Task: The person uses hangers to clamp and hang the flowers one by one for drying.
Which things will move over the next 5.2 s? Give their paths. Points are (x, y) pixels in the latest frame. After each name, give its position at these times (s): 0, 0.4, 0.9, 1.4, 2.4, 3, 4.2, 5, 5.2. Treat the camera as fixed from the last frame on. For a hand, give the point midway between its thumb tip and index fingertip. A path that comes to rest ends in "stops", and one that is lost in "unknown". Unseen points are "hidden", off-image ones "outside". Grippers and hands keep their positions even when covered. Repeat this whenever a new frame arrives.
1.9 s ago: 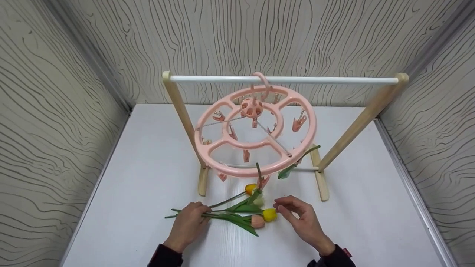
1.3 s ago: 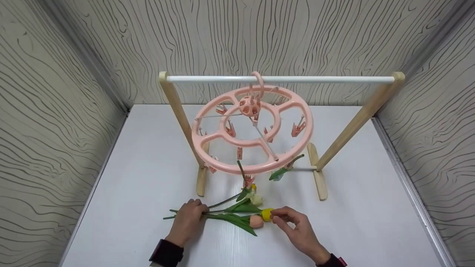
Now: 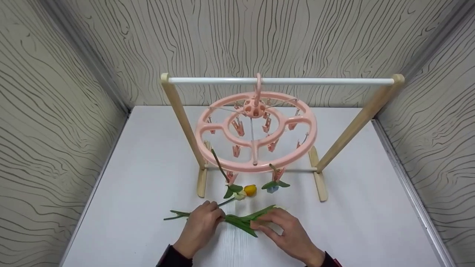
cream white tulip: (246, 217) (249, 220) (257, 224) (263, 219) (267, 209) (266, 207) (259, 201) (260, 196) (260, 195)
left hand: (229, 225) (242, 228) (252, 230) (247, 222) (265, 204) (267, 200) (263, 191) stops
right hand: (262, 230) (257, 230) (259, 232) (278, 229) (273, 219) (275, 215) (282, 178) (276, 189) (275, 188)

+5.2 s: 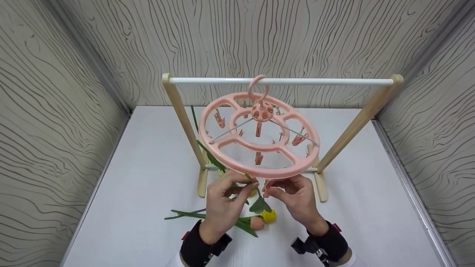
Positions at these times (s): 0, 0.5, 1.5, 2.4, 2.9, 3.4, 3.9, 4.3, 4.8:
cream white tulip: (259, 195) (260, 193) (257, 192) (237, 188) (227, 183) (216, 176) (213, 171) (209, 170) (208, 170)
peach pink tulip: (243, 221) (243, 221) (243, 221) (243, 221) (243, 221) (243, 221) (243, 221) (243, 221) (225, 210)
left hand: (262, 189) (265, 191) (256, 188) (234, 182) (222, 173) (213, 165) (208, 158) (202, 154) (201, 152)
right hand: (274, 188) (271, 188) (276, 193) (272, 212) (263, 220) (254, 221) (246, 224) (243, 228) (233, 228)

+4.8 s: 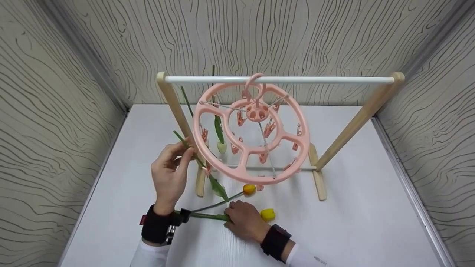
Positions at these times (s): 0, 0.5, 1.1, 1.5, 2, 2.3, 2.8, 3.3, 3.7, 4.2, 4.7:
cream white tulip: (206, 170) (206, 170) (210, 171) (214, 171) (217, 173) (224, 175) (229, 179) (238, 182) (272, 186) stops
peach pink tulip: (223, 217) (214, 216) (221, 218) (236, 218) (251, 215) (256, 214) (261, 211) (264, 211) (265, 212) (268, 217) (272, 221)
left hand: (198, 152) (198, 152) (201, 154) (203, 155) (206, 156) (209, 157) (214, 161) (224, 175) (246, 199) (267, 207) (269, 208)
right hand: (232, 228) (221, 226) (227, 227) (242, 225) (263, 224) (268, 223) (271, 221) (273, 218) (273, 219) (272, 222) (282, 214)

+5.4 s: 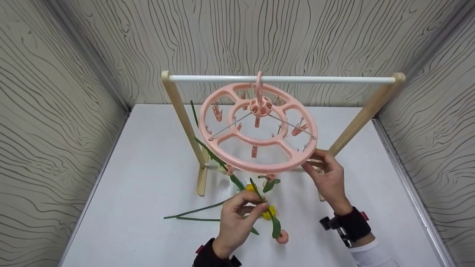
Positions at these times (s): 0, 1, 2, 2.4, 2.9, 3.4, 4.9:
pink round clip hanger: (258, 126) (257, 125) (256, 125) (257, 126) (259, 128) (261, 130) (258, 136)
peach pink tulip: (269, 211) (269, 210) (267, 211) (270, 211) (269, 210) (265, 206) (264, 201)
right hand: (310, 163) (307, 159) (305, 158) (303, 165) (298, 175) (291, 184) (276, 198)

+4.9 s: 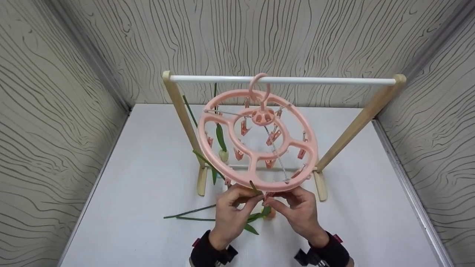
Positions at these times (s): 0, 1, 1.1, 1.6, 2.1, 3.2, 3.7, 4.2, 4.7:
pink round clip hanger: (258, 136) (259, 132) (259, 132) (253, 127) stops
peach pink tulip: (264, 201) (268, 196) (268, 195) (270, 187) (286, 135) stops
yellow tulip: (248, 221) (248, 221) (248, 221) (248, 221) (248, 221) (231, 220) (231, 219) (235, 219) (243, 220)
left hand: (267, 201) (271, 195) (271, 194) (270, 195) (252, 207) (221, 229) (220, 227) (225, 223) (234, 224)
right hand: (276, 198) (282, 196) (284, 197) (285, 213) (274, 223) (260, 227) (262, 227) (257, 228) (251, 231)

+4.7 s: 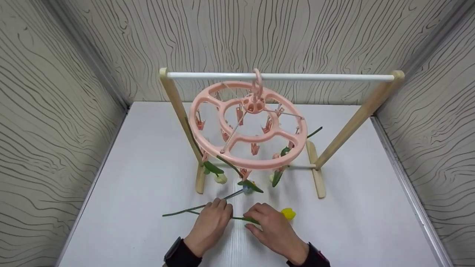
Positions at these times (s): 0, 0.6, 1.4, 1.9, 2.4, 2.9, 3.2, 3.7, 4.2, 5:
yellow tulip: (240, 218) (248, 218) (259, 208) (256, 207) (254, 209) (242, 212) (241, 211) (235, 207) (232, 204) (226, 204)
left hand: (233, 221) (245, 221) (253, 214) (257, 202) (256, 204) (248, 210) (246, 209) (239, 204) (237, 203) (233, 203)
right hand: (250, 229) (255, 226) (264, 217) (260, 217) (259, 217) (261, 205) (252, 195) (243, 171) (247, 169) (269, 167)

